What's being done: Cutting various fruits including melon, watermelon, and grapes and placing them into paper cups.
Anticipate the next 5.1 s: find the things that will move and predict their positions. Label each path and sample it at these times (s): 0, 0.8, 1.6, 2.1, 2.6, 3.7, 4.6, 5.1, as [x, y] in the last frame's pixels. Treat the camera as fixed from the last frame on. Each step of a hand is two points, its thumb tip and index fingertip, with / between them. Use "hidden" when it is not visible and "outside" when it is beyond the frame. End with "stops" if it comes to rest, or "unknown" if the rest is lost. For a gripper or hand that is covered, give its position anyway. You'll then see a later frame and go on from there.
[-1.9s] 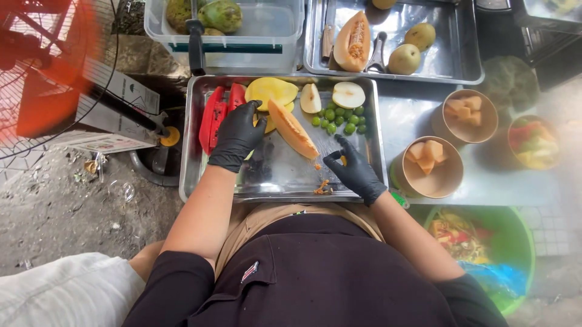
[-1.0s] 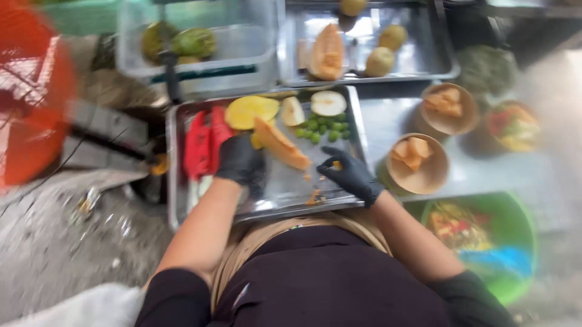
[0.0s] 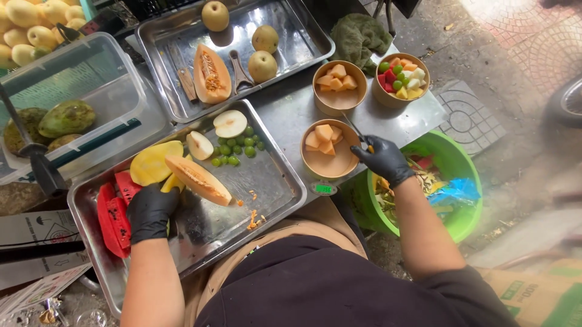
yellow-handled knife: [361, 137] [324, 107] [223, 205] [225, 201] [241, 207] [234, 195] [231, 179] [231, 179]
paper cup of fruit chunks: [331, 149] [297, 112] [258, 123] stops
thin mango slice: [173, 183] [181, 197] [159, 221] [160, 222] [144, 211] stops
left hand: [178, 187]/[165, 187] [187, 200]/[174, 209] [165, 223]/[147, 218] [168, 226]/[152, 224] [133, 238]/[115, 230] [165, 241]/[152, 224] [181, 247]/[170, 226] [178, 244]/[167, 224]
right hand: [353, 149]/[361, 137] [320, 116]/[322, 115] [230, 207]/[211, 184] [228, 202]/[213, 177] [238, 206]/[233, 178] [249, 220]/[233, 210] [235, 201]/[240, 202] [249, 217]/[254, 217]

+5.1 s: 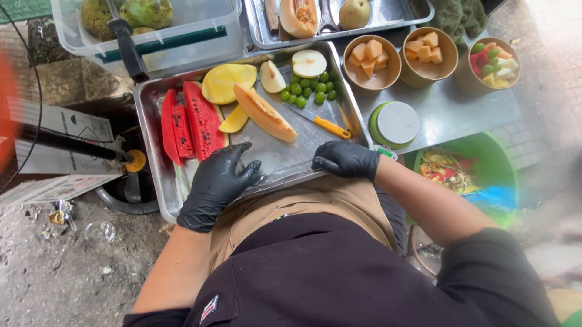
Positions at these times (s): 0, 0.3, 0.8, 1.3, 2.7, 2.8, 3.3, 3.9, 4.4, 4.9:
yellow-handled knife: [316, 120] [316, 120] [316, 120] [316, 120] [316, 120] [316, 120] [310, 123] [304, 126] [287, 130] [299, 120]
peeled cantaloupe wedge: [265, 114] [265, 114] [265, 114] [265, 114] [265, 114] [265, 114] [265, 114] [265, 114] [252, 117] [260, 128]
thin mango slice: [235, 119] [235, 119] [235, 119] [235, 119] [235, 119] [235, 119] [235, 119] [235, 119] [230, 118] [227, 137]
left hand: [258, 165]/[249, 143] [263, 163]/[254, 142] [263, 164]/[254, 144] [268, 165]/[261, 144] [281, 151]/[278, 130] [276, 151]/[270, 130] [229, 157]/[218, 141] [222, 143]/[210, 124] [234, 127]/[220, 119] [227, 148]/[221, 145]
right hand: [316, 164]/[316, 167] [296, 166]/[292, 168] [329, 155]/[325, 154] [331, 171]/[341, 164] [470, 149]/[473, 152] [455, 121]/[455, 126] [299, 124]/[300, 106] [312, 138]/[311, 124] [275, 144]/[280, 123] [290, 132]/[290, 128]

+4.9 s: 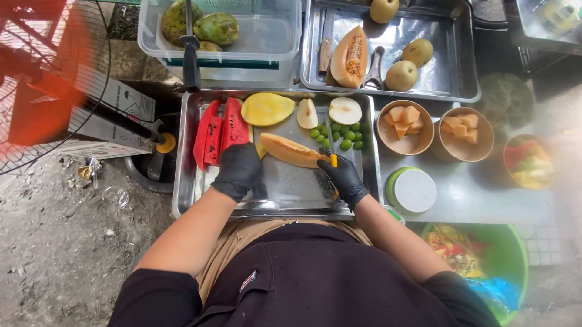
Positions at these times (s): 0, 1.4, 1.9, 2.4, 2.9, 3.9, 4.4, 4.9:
yellow-handled knife: [332, 153] [469, 155] [427, 130] [441, 140] [442, 138] [474, 197] [361, 180] [301, 157]
paper cup of fruit chunks: [405, 128] [405, 128] [405, 128] [405, 128] [412, 130] [442, 187] [431, 187] [431, 187]
peeled cantaloupe wedge: [293, 152] [292, 140] stops
thin mango slice: [260, 150] [299, 166] [299, 166] [299, 166] [299, 166] [299, 166] [299, 166] [319, 160]
long rindless watermelon strip: [203, 134] [203, 134] [203, 134] [203, 134] [203, 134] [203, 134] [203, 134] [218, 118]
watermelon wedge with rind: [235, 128] [244, 138] stops
left hand: [257, 160]/[253, 156] [255, 151]/[250, 134] [233, 173]/[223, 161] [229, 186]/[218, 172] [270, 169]/[264, 155] [299, 157]/[296, 140] [222, 143]/[216, 129] [223, 128]/[217, 116]
right hand: [319, 162]/[320, 158] [454, 164]/[455, 163] [410, 144]/[426, 132] [429, 144]/[441, 147] [427, 146]/[425, 145] [458, 203]/[462, 192] [355, 188]/[346, 171] [298, 169]/[295, 167]

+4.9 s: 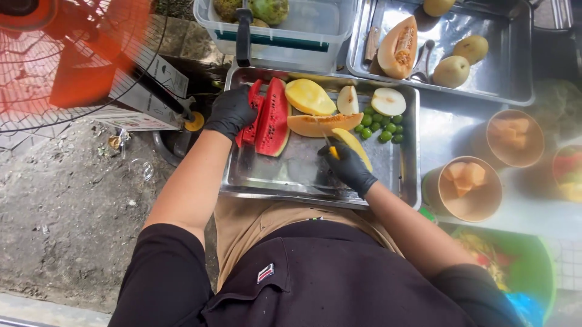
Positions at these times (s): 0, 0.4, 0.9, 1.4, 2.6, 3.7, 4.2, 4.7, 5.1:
yellow-handled knife: [330, 145] [336, 151] [282, 167] [308, 167] [336, 134] [332, 160] [324, 156] [321, 174] [364, 191]
thin mango slice: [355, 147] [372, 145] stops
short seeded watermelon strip: [252, 123] [268, 129] [267, 129] [259, 119] [316, 153] [308, 153] [308, 154] [311, 152] [317, 151]
long rindless watermelon strip: [252, 96] [261, 118] [258, 112] [248, 102] stops
watermelon wedge with rind: [274, 118] [291, 130] [289, 129] [286, 131] [267, 117] stops
left hand: [255, 107]/[250, 95] [262, 126]/[263, 96] [262, 123]/[257, 91] [269, 136]/[251, 103] [308, 163]/[311, 145] [302, 170]/[289, 159] [300, 175]/[287, 167] [302, 174]/[287, 168] [316, 173]/[301, 138]
right hand: [325, 157]/[323, 155] [332, 166]/[327, 160] [285, 182]/[278, 176] [302, 173]/[295, 173] [334, 140]/[335, 129] [334, 180]/[336, 169] [329, 168]/[332, 162] [325, 179]/[329, 179] [364, 194]/[366, 189]

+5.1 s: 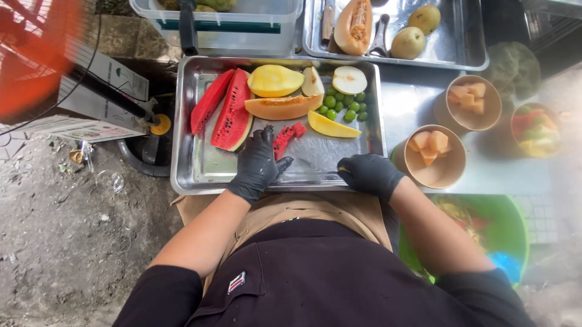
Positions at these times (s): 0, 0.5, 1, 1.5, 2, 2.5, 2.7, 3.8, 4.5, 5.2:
yellow-handled knife: [338, 171] [369, 151] [369, 151] [369, 151] [369, 151] [369, 151] [369, 151] [369, 151] [329, 151] hidden
short seeded watermelon strip: [287, 139] [280, 137] [439, 156] [423, 152] [429, 148] [429, 148] [427, 147] stops
long rindless watermelon strip: [210, 101] [210, 101] [210, 101] [210, 101] [210, 101] [210, 101] [210, 101] [210, 101] [225, 91] [191, 105]
left hand: [289, 160]/[269, 127] [284, 148]/[277, 131] [434, 160]/[437, 149] [417, 155]/[441, 138] [423, 144]/[444, 123] [421, 149]/[432, 129] [418, 152]/[430, 131] [366, 130]/[371, 105] [221, 102]/[215, 92] [200, 107]/[185, 96]
right hand: [338, 173]/[340, 169] [287, 140]/[276, 125] [438, 164]/[437, 154] [426, 172]/[428, 157] [446, 151]/[452, 142] [437, 157]/[440, 150] [436, 156]/[439, 151] [453, 161]/[460, 157] [339, 162]/[337, 152] [290, 131]/[284, 129]

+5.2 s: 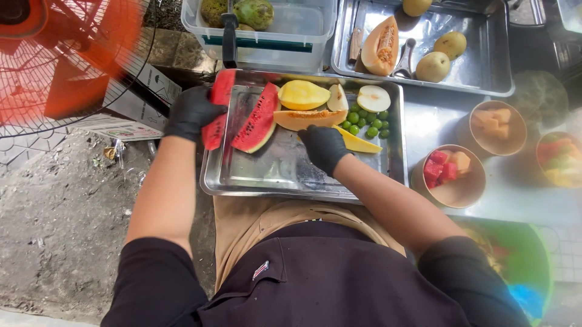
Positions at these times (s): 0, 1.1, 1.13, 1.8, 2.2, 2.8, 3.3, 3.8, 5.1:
yellow-handled knife: hidden [346, 148] [346, 149] [338, 156] [338, 159] [355, 163] stops
long rindless watermelon strip: [217, 109] [299, 141] [298, 141] [299, 150] [281, 153] [247, 155] stops
small watermelon chunks: hidden hidden hidden [326, 140] [326, 140] [332, 137] [420, 184] [433, 175] [461, 176]
left hand: [226, 110]/[213, 99] [306, 150]/[304, 135] [305, 150]/[303, 135] [303, 159]/[298, 146] [295, 160]/[286, 149] [332, 139]/[332, 132] [433, 194]/[444, 181] [435, 167]/[440, 155] [470, 161]/[473, 145]
right hand: [308, 141]/[303, 138] [350, 164]/[349, 143] [351, 165]/[347, 143] [351, 176]/[338, 150] [350, 175]/[337, 153] [402, 207]/[396, 188] [425, 195]/[424, 180] [460, 185]/[461, 175] [464, 185]/[469, 172]

